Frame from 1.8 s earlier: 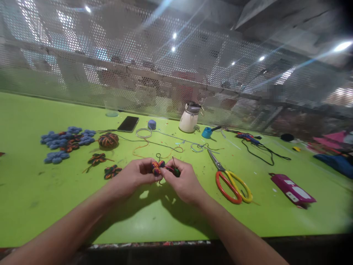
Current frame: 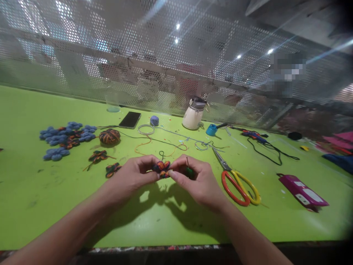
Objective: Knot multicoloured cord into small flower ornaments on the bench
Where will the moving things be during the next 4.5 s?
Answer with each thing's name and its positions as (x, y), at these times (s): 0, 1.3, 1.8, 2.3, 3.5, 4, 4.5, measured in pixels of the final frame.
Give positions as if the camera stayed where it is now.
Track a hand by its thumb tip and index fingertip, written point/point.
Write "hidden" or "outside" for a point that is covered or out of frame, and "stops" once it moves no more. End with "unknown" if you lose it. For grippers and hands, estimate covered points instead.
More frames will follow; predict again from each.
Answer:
multicoloured yarn flower: (162, 169) (167, 177) (173, 183) (174, 189) (172, 184) (171, 183) (177, 185)
green-handled crochet hook: (189, 170) (191, 171) (205, 174) (199, 179) (211, 176) (218, 180) (201, 168)
left hand: (165, 175)/(164, 171) (161, 177)/(165, 175) (160, 184)/(171, 185) (166, 187)/(171, 188) (158, 187)/(167, 195) (160, 184)/(171, 190) (169, 188)/(180, 183)
right hand: (170, 173)/(170, 173) (174, 171)/(167, 168) (184, 186)/(176, 175) (181, 180)/(180, 186) (187, 181)/(185, 183) (190, 186)/(189, 187) (178, 174)/(181, 176)

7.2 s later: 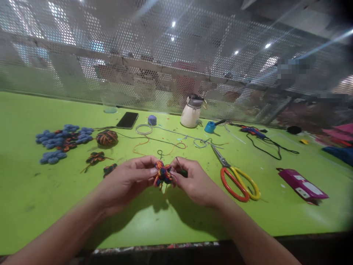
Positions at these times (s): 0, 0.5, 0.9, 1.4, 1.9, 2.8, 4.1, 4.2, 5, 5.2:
multicoloured yarn flower: (163, 174) (161, 169) (159, 168) (166, 171) (165, 170) (161, 173) (160, 183) (159, 182) (162, 173) (164, 173)
green-handled crochet hook: (182, 171) (180, 169) (188, 166) (185, 163) (186, 163) (182, 162) hidden hidden hidden hidden
left hand: (161, 171)/(164, 170) (160, 165)/(162, 163) (158, 165)/(159, 166) (166, 170)/(167, 161) (164, 172)/(159, 163) (160, 168)/(159, 172) (160, 178)/(159, 177) (161, 178)/(158, 179) (162, 174)/(161, 177) (162, 172)/(160, 176)
right hand: (168, 174)/(172, 178) (167, 172)/(169, 177) (167, 172)/(164, 160) (168, 161)/(170, 167) (170, 161)/(173, 167) (169, 162)/(171, 165) (156, 170)/(159, 180) (157, 169)/(159, 179) (173, 157)/(165, 164) (174, 161)/(169, 159)

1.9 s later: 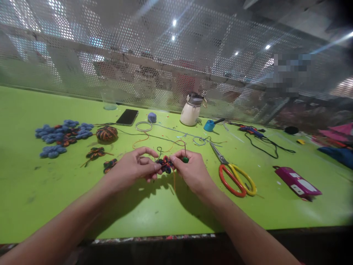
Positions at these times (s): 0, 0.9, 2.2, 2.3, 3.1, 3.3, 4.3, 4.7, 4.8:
multicoloured yarn flower: (165, 165) (161, 169) (159, 178) (159, 177) (162, 168) (164, 167) (160, 164) (164, 169) (165, 170)
left hand: (164, 167)/(159, 158) (160, 163)/(159, 167) (160, 173)/(159, 172) (161, 173)/(157, 175) (162, 169)/(161, 172) (162, 167)/(160, 171) (160, 164)/(158, 166) (163, 168)/(163, 171) (164, 170)/(163, 172)
right hand: (170, 156)/(172, 163) (169, 158)/(171, 160) (156, 165)/(159, 175) (157, 164)/(159, 175) (173, 152)/(165, 158) (174, 155)/(169, 154) (168, 165)/(165, 169) (170, 164)/(171, 169) (169, 164)/(171, 169)

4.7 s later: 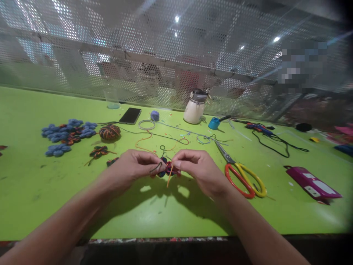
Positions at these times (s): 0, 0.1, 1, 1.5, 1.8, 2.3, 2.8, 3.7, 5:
left hand: (166, 168)/(166, 170) (167, 170)/(166, 172) (166, 164)/(161, 169) (167, 162)/(165, 168) (164, 157)/(163, 162) (165, 159)/(165, 163) (166, 164)/(167, 166) (166, 166)/(169, 168) (169, 171)/(170, 167)
right hand: (174, 164)/(174, 169) (172, 163)/(175, 169) (166, 160)/(164, 156) (167, 159)/(168, 166) (166, 158)/(165, 160) (162, 164)/(169, 162) (166, 161)/(168, 168) (168, 179)/(168, 171) (168, 164)/(175, 174)

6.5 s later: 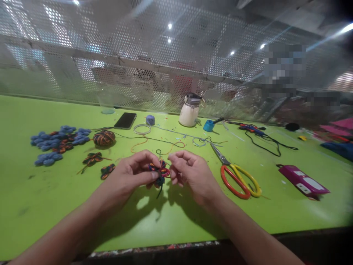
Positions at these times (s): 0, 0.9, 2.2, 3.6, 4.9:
left hand: (161, 174)/(160, 169) (161, 176)/(165, 176) (161, 167)/(159, 182) (165, 167)/(169, 166) (161, 166)/(165, 163)
right hand: (170, 156)/(171, 162) (165, 184)/(156, 189) (168, 158)/(171, 163) (162, 170)/(162, 167) (168, 163)/(171, 164)

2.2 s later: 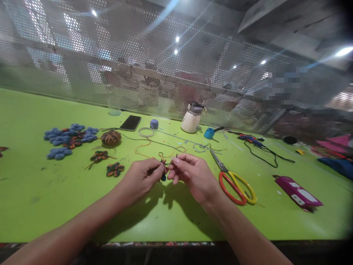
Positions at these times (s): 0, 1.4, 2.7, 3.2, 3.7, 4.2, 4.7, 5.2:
left hand: (165, 168)/(161, 181) (168, 167)/(171, 167) (164, 166)/(168, 164) (165, 167)/(169, 164) (166, 166)/(170, 162) (165, 165)/(169, 163) (165, 163)/(166, 167) (167, 169)/(170, 171)
right hand: (172, 159)/(174, 164) (166, 169)/(166, 167) (171, 164)/(173, 165) (168, 167)/(167, 168) (168, 168)/(167, 166) (176, 165)/(171, 166) (171, 170)/(172, 172) (176, 164)/(174, 159)

